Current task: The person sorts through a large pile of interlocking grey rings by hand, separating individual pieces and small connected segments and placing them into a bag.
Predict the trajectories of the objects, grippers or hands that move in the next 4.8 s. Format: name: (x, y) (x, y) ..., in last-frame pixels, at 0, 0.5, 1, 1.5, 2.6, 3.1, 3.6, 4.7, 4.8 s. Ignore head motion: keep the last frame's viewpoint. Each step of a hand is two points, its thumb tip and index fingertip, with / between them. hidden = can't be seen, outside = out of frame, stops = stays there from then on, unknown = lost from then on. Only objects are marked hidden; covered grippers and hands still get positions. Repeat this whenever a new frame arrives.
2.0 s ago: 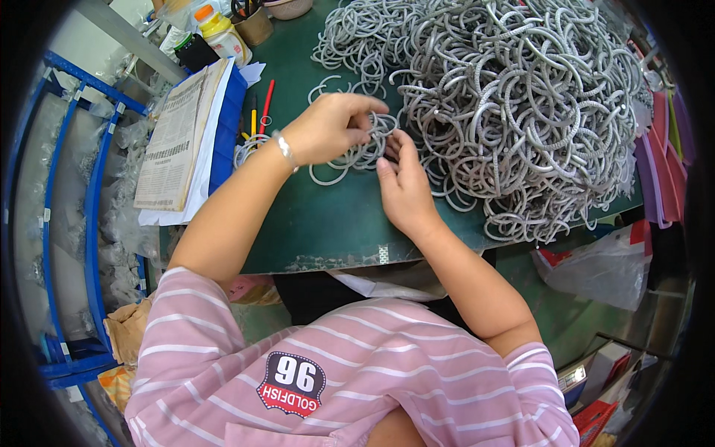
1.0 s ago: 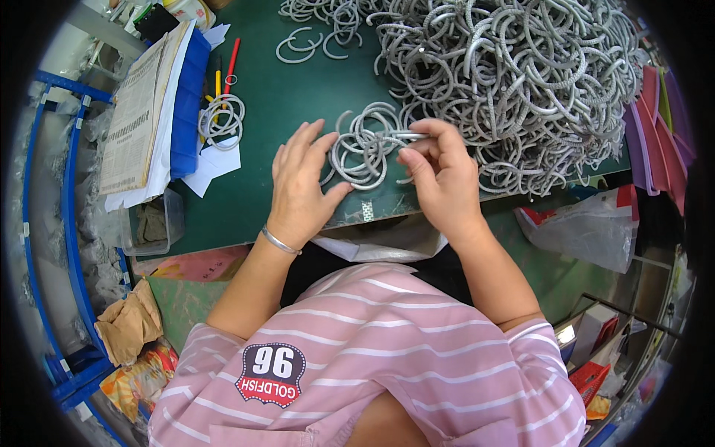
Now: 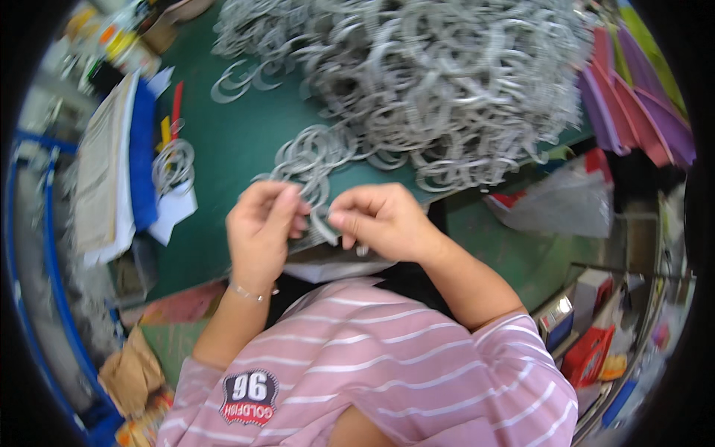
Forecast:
small cluster of grey rings: (309, 159) (309, 159) (309, 159) (309, 159) (302, 170) (284, 179) (274, 181) (275, 194) (275, 195)
grey open ring: (333, 223) (588, 127) (557, 108) hidden hidden hidden hidden hidden hidden
left hand: (289, 190)/(294, 190) (289, 202)/(287, 185) (283, 202)/(281, 194) (314, 211)/(297, 184) (261, 150)/(263, 157) (241, 161)/(238, 156) (235, 163)/(234, 159) (268, 249)/(224, 173) (271, 252)/(235, 175)
right hand: (338, 219)/(335, 222) (599, 130)/(595, 130) (561, 96)/(560, 96) (586, 101)/(588, 100) (364, 149)/(357, 150) (342, 194)/(334, 184) (355, 185)/(350, 175) (288, 161)/(276, 145) (283, 166)/(267, 148)

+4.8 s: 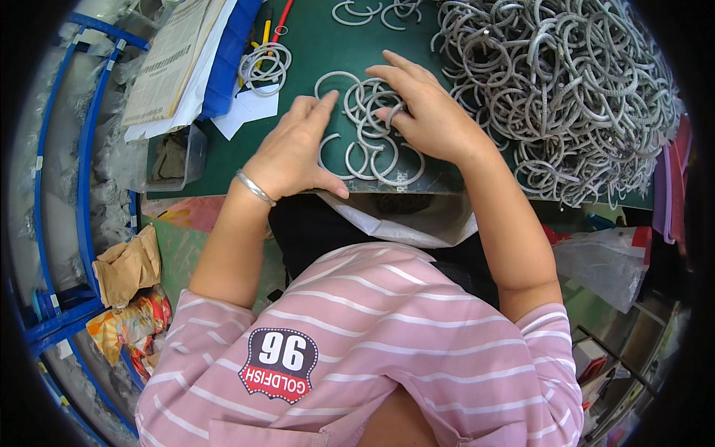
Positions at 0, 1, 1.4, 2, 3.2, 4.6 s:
small cluster of grey rings: (371, 129) (415, 173) (425, 214) hidden hidden hidden
left hand: (341, 184)/(335, 94) (392, 205)/(411, 136) (390, 230)/(404, 223) outside outside outside
right hand: (389, 103)/(380, 80) (436, 211)/(432, 168) (450, 243)/(447, 233) (446, 182)/(442, 166) (441, 180)/(439, 167) (448, 177)/(444, 166)

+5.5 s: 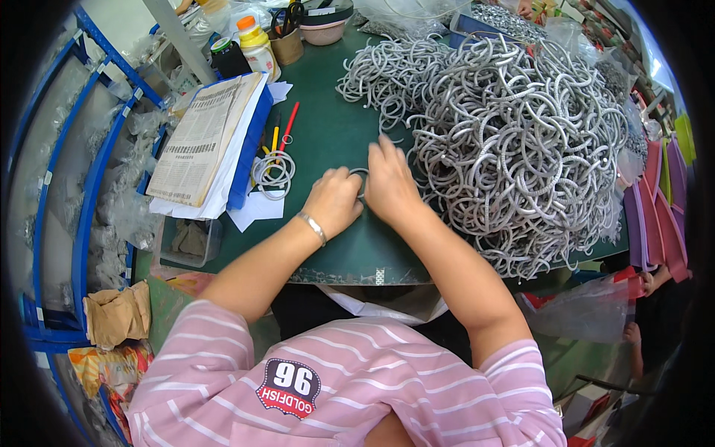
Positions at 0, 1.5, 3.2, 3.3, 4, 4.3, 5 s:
pair of grey open rings: (357, 182) (362, 216) (373, 233) (371, 233) (365, 226) (357, 218) (389, 219)
few linked grey rings: hidden (343, 63) (577, 236) (576, 236) (601, 163) (570, 203) (608, 194)
left hand: (356, 199)/(356, 190) (358, 225)/(355, 202) (359, 226)/(361, 208) (359, 226)/(360, 209) (350, 214)/(352, 210) (360, 214)/(361, 207) (402, 233)/(399, 214)
right hand: (379, 172)/(377, 151) (348, 86)/(350, 86) (580, 233)/(587, 225) (579, 234)/(584, 228) (599, 128)/(597, 122) (576, 175)/(584, 161) (615, 160)/(611, 144)

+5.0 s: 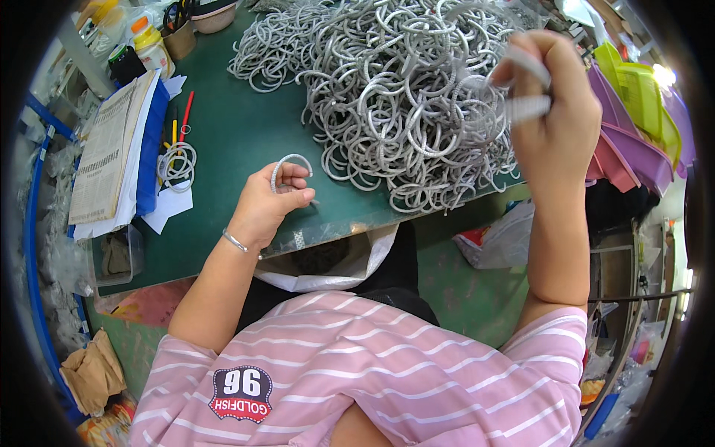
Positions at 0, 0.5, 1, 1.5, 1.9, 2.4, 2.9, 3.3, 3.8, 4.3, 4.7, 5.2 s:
pair of grey open rings: (292, 177) (320, 275) (306, 257) hidden hidden hidden hidden hidden hidden hidden hidden hidden
few linked grey rings: (516, 89) (346, 266) hidden hidden hidden hidden hidden hidden hidden hidden hidden hidden
grey open ring: hidden hidden hidden hidden (409, 199) (407, 192) (407, 193) (406, 196) (391, 194) stops
two linked grey open rings: hidden hidden hidden hidden hidden hidden hidden hidden (456, 197) (468, 208) (478, 207) (474, 216)
left hand: (311, 190)/(304, 173) (315, 286)/(319, 275) (301, 270)/(302, 259) (344, 251)/(348, 243) (401, 217)/(398, 208) (399, 195)/(395, 198) (398, 201)/(395, 203) (397, 206)/(391, 205) (376, 200)/(376, 198) (401, 240)/(397, 233) (451, 226)/(453, 211) (452, 221)/(456, 217)
right hand: (516, 54)/(509, 43) (344, 256)/(349, 252) (345, 280)/(344, 271) (365, 250)/(364, 239) (402, 229)/(404, 221) (443, 182)/(448, 178) (419, 209)/(416, 210) (457, 214)/(467, 203) (464, 198)/(464, 197) (489, 206)/(480, 202) (505, 214)/(510, 202) (492, 206)/(491, 202)

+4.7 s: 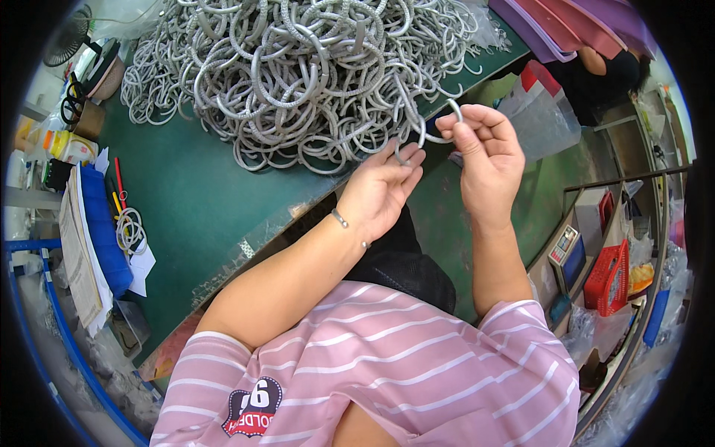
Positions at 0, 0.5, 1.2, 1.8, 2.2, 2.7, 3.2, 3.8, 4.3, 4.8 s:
two linked grey open rings: (428, 127) (428, 140) (486, 101) (306, 238) hidden hidden hidden hidden hidden hidden
handful of grey open rings: hidden hidden hidden hidden (401, 128) (420, 135) (384, 160) (379, 156) (397, 167) (401, 195)
left hand: (406, 162)/(408, 141) (404, 156)/(408, 149) (400, 152)/(411, 156) (291, 242)/(305, 235) (291, 221)/(299, 217) (374, 168)/(397, 164) (358, 163)/(383, 155) (375, 166)/(398, 153) (364, 155)/(390, 143) (352, 146)/(387, 140)
right hand: (461, 123)/(463, 106) (443, 120)/(440, 115) (498, 105)/(491, 113) (349, 229)/(336, 203) (402, 142)/(404, 132) (433, 112)/(426, 115) (386, 150)/(381, 144) (388, 143)/(384, 133) (400, 141)/(396, 132) (406, 187)/(400, 184)

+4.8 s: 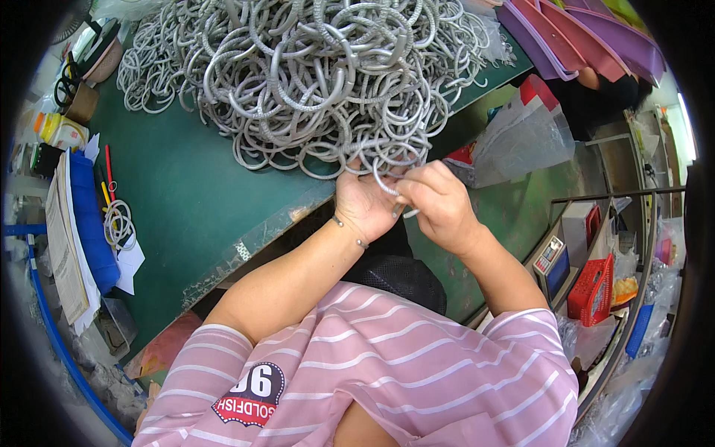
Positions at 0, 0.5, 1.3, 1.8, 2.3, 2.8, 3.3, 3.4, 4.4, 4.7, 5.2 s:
handful of grey open rings: (404, 203) (449, 174) (441, 199) (443, 177) (438, 171) (408, 204) (432, 204) (434, 201) (454, 159) (477, 135) (444, 146)
left hand: (356, 149)/(393, 146) (374, 144)/(404, 146) (369, 147)/(403, 149) (367, 148)/(401, 150) (365, 149)/(400, 153) (362, 151)/(402, 149) (366, 142)/(413, 147) (364, 143)/(413, 148) (364, 145)/(408, 150) (362, 146)/(407, 152) (359, 154)/(402, 156)
right hand: (409, 195)/(404, 192) (459, 134)/(448, 147) (446, 167)/(439, 169) (441, 158)/(450, 163) (427, 166)/(439, 165) (412, 197)/(401, 184) (439, 189)/(433, 172) (438, 188)/(433, 174) (456, 144)/(452, 134) (489, 130)/(485, 122) (438, 142)/(438, 130)

